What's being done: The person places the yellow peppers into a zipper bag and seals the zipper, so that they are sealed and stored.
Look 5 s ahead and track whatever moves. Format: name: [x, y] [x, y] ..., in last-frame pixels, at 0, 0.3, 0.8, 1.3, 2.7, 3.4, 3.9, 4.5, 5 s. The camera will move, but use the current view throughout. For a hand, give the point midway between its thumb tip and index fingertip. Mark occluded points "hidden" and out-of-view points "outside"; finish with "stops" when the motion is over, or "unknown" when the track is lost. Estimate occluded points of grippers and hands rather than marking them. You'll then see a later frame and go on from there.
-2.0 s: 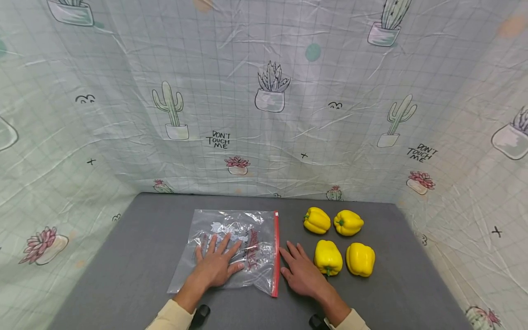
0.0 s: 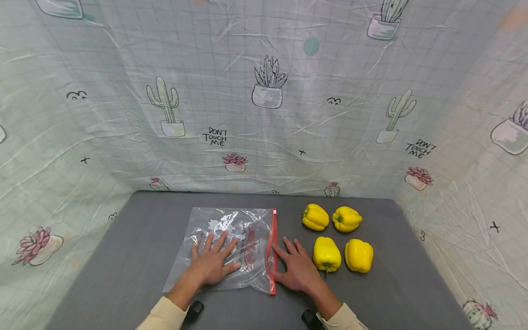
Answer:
left hand: [235, 252] [233, 254] [229, 255] [231, 258] [229, 255] [234, 263] [235, 261] [241, 255] [239, 255]

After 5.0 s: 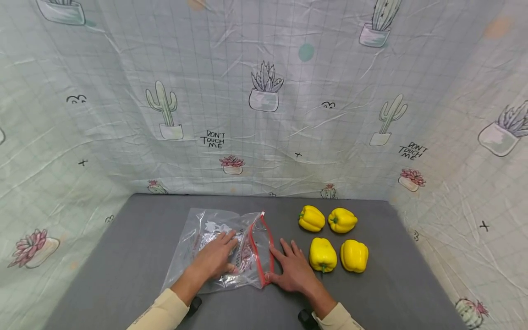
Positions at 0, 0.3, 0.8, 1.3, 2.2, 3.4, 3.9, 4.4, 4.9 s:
left hand: [236, 257] [238, 260] [241, 257] [247, 254] [244, 248] [245, 249] stops

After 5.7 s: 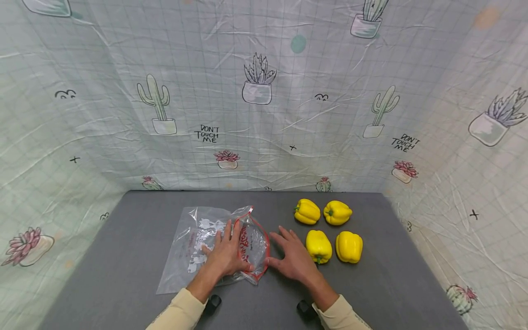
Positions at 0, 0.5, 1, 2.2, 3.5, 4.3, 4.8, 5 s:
yellow bell pepper: [318, 247] [318, 247] [318, 247] [318, 247] [315, 244] [311, 241] [306, 238] [304, 237]
right hand: [266, 247] [268, 244] [274, 236] [306, 234] [312, 243] [309, 240] [304, 238] [302, 237]

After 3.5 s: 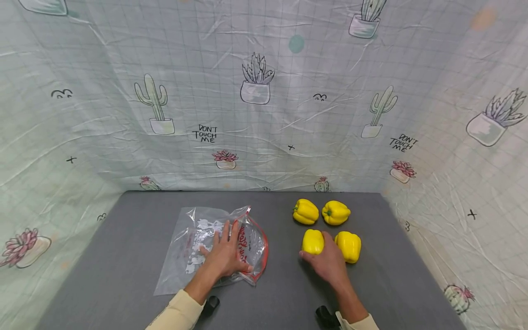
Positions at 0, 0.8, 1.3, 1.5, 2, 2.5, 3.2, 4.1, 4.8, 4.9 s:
yellow bell pepper: [314, 244] [310, 241] [305, 238] [302, 237] [297, 235] [291, 234] [282, 234] [266, 236] [253, 239] [252, 240]
right hand: [311, 244] [308, 240] [303, 238] [300, 237] [295, 235] [288, 234] [277, 234] [261, 236] [252, 239] [251, 240]

